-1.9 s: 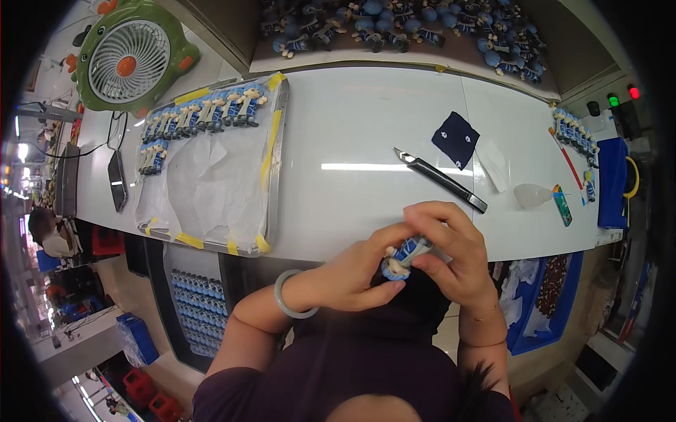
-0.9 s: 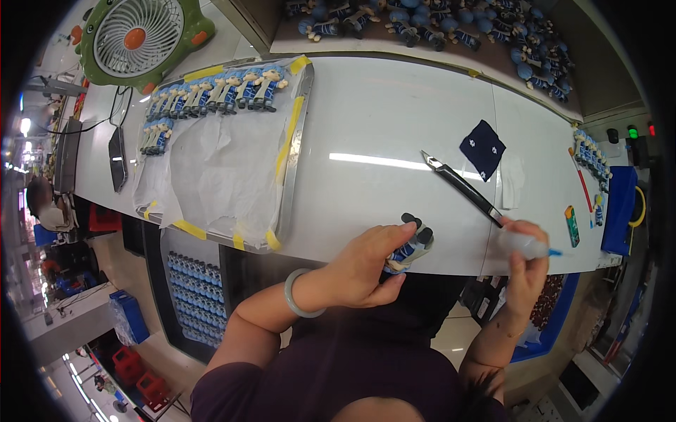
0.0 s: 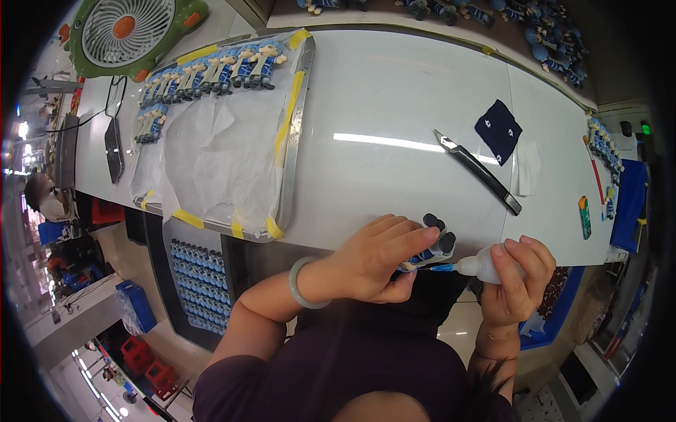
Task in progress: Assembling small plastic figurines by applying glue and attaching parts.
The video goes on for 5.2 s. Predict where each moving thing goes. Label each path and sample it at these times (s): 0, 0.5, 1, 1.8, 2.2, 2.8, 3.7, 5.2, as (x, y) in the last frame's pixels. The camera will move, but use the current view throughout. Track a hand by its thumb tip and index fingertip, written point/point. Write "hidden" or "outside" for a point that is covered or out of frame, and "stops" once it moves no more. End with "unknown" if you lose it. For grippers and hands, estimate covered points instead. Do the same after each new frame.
blue-haired plastic figurine: (428, 248) (428, 247) (425, 248) (399, 220) (399, 279) (166, 117) stops
glue bottle with blue nozzle: (490, 265) (487, 264) (539, 235) (561, 207) (561, 207) (562, 206) (563, 209) (572, 217)
left hand: (411, 273)/(437, 229) (412, 271)/(438, 227) (406, 274)/(435, 229) (392, 264)/(392, 175) (377, 297)/(400, 278) (177, 122)/(173, 110) (323, 39)/(325, 13) (413, 275)/(436, 237)
right hand: (488, 260)/(491, 252) (491, 262)/(487, 254) (524, 238)/(538, 219) (549, 209)/(560, 193) (552, 212)/(560, 195) (552, 207)/(559, 191) (547, 215)/(556, 199) (418, 294)/(447, 267)

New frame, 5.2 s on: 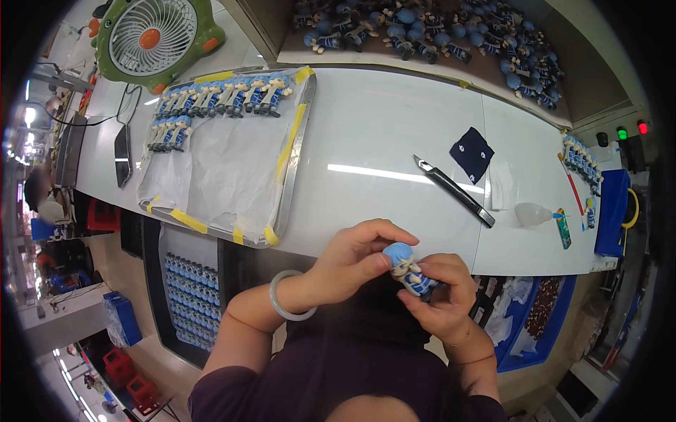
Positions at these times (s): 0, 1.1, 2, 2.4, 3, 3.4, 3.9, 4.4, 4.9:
blue-haired plastic figurine: (409, 270) (426, 276) (380, 251) (376, 246) (375, 247) (380, 238) (372, 248) (381, 235) (385, 237)
glue bottle with blue nozzle: (533, 214) (533, 214) (533, 228) (477, 252) (467, 254) (467, 254) (463, 255) (467, 251) (469, 253)
left hand: (390, 266)/(412, 241) (400, 286)/(420, 263) (405, 275)/(396, 244) (398, 283)/(388, 246) (401, 279)/(398, 243) (397, 280)/(398, 241) (401, 278)/(391, 244) (392, 287)/(389, 234) (386, 293)/(395, 235)
right hand: (399, 295)/(424, 268) (434, 304)/(435, 267) (522, 229)/(528, 213) (456, 265)/(466, 239) (451, 264)/(462, 240) (452, 265)/(463, 241) (460, 263)/(465, 242) (468, 265)/(466, 239) (468, 262)/(465, 241)

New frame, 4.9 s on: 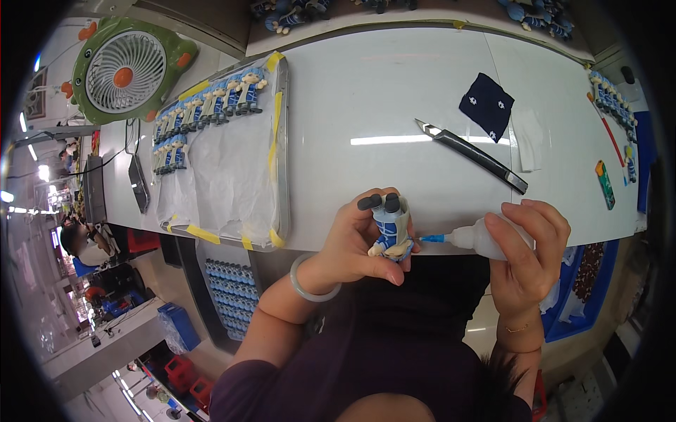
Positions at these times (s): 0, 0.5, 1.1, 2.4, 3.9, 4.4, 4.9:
blue-haired plastic figurine: (390, 226) (390, 227) (391, 228) (377, 234) (413, 234) (414, 227) (397, 222)
glue bottle with blue nozzle: (492, 238) (491, 238) (488, 239) (584, 172) (577, 165) stops
left hand: (397, 292)/(403, 221) (395, 295)/(399, 213) (397, 294)/(402, 210) (399, 289)/(389, 238) (401, 286)/(424, 233) (409, 267)/(425, 226) (412, 275)/(419, 214)
right hand: (498, 241)/(489, 219) (496, 240)/(488, 220) (493, 246)/(487, 224) (571, 167)/(581, 158) (417, 249)/(421, 226) (422, 240)/(424, 227) (435, 238)/(436, 220)

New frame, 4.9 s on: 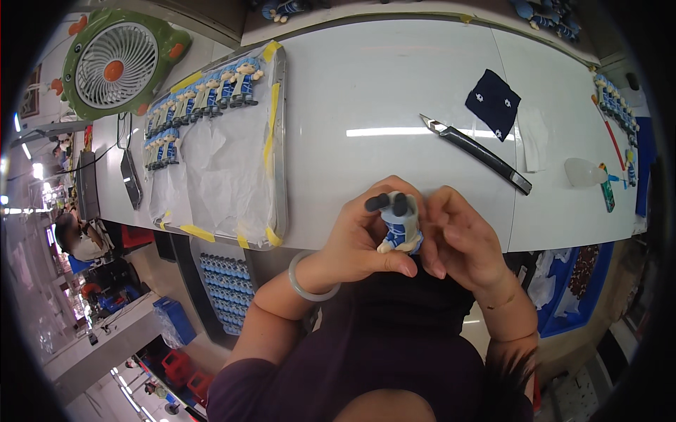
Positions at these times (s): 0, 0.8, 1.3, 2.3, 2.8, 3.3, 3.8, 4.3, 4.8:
blue-haired plastic figurine: (398, 224) (409, 221) (419, 209) (416, 223) (415, 223) (414, 221) (413, 221) (402, 216) (417, 224)
glue bottle with blue nozzle: (584, 172) (581, 158) (527, 242) (502, 253) stops
left hand: (414, 278)/(421, 215) (429, 242)/(426, 208) (407, 249)/(421, 206) (423, 254)/(414, 201) (413, 252)/(414, 221) (424, 254)/(415, 202) (423, 255)/(414, 204) (410, 253)/(410, 210) (421, 252)/(424, 220)
right hand: (437, 239)/(438, 220) (573, 166)/(585, 147) (525, 256)/(523, 220) (503, 247)/(506, 234) (510, 259)/(503, 238) (511, 261)/(500, 238) (515, 258)/(504, 237) (502, 247)/(510, 231) (508, 252)/(506, 236)

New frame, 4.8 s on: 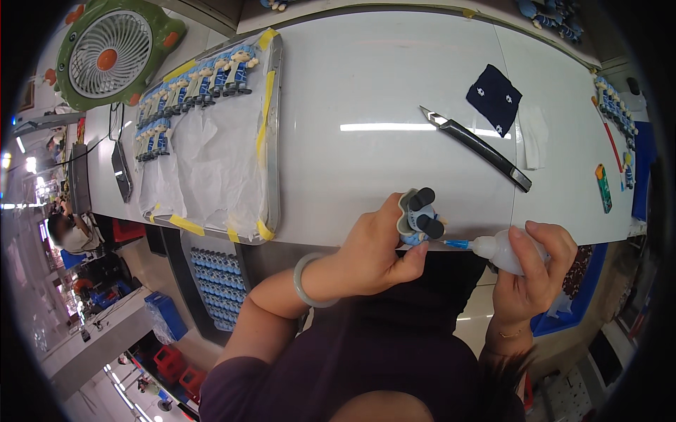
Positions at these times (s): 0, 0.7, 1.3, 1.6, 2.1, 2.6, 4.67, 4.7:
blue-haired plastic figurine: (418, 218) (429, 221) (430, 224) (431, 226) (429, 221) (393, 215) (411, 286) (415, 290)
glue bottle with blue nozzle: (507, 250) (514, 257) (511, 256) (512, 259) (513, 255) (576, 143) (596, 151) (596, 151)
left hand: (421, 247)/(426, 214) (431, 247)/(424, 207) (431, 245)/(428, 205) (431, 246)/(429, 207) (433, 245)/(428, 207) (406, 244)/(404, 210) (406, 267)/(445, 219) (413, 270)/(452, 230)
right hand: (509, 250)/(510, 233) (521, 260)/(513, 242) (516, 257)/(509, 244) (513, 259)/(508, 246) (514, 256)/(511, 242) (573, 164)/(582, 136) (559, 233)/(581, 208) (520, 259)/(548, 229)

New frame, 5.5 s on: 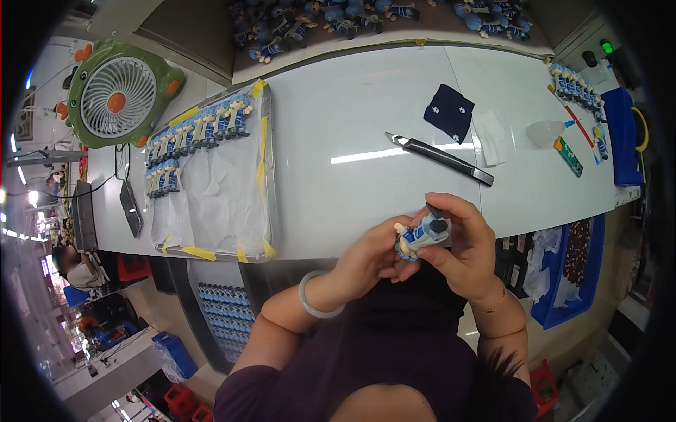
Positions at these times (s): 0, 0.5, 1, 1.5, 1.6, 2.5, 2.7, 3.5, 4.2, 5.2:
blue-haired plastic figurine: (423, 234) (417, 238) (392, 210) (384, 209) (389, 213) (401, 218) (402, 219) (403, 219) (400, 214) (335, 260)
glue bottle with blue nozzle: (545, 132) (545, 132) (545, 132) (535, 167) (494, 202) (459, 230) (456, 229) (452, 228) (485, 223) (548, 179)
left hand: (395, 239)/(426, 232) (398, 268)/(420, 228) (388, 243)/(397, 215) (380, 243)/(388, 209) (385, 244)/(389, 207) (389, 248)/(390, 207) (389, 248)/(391, 208) (389, 248)/(392, 208) (391, 249)/(391, 209) (314, 300)/(341, 241)
right hand: (417, 259)/(423, 202) (415, 258)/(419, 207) (560, 172)/(590, 158) (522, 177)/(523, 155) (492, 215)/(490, 189) (473, 235)/(459, 219) (472, 236)/(458, 221) (471, 236)/(455, 222) (492, 226)/(489, 207) (541, 183)/(549, 167)

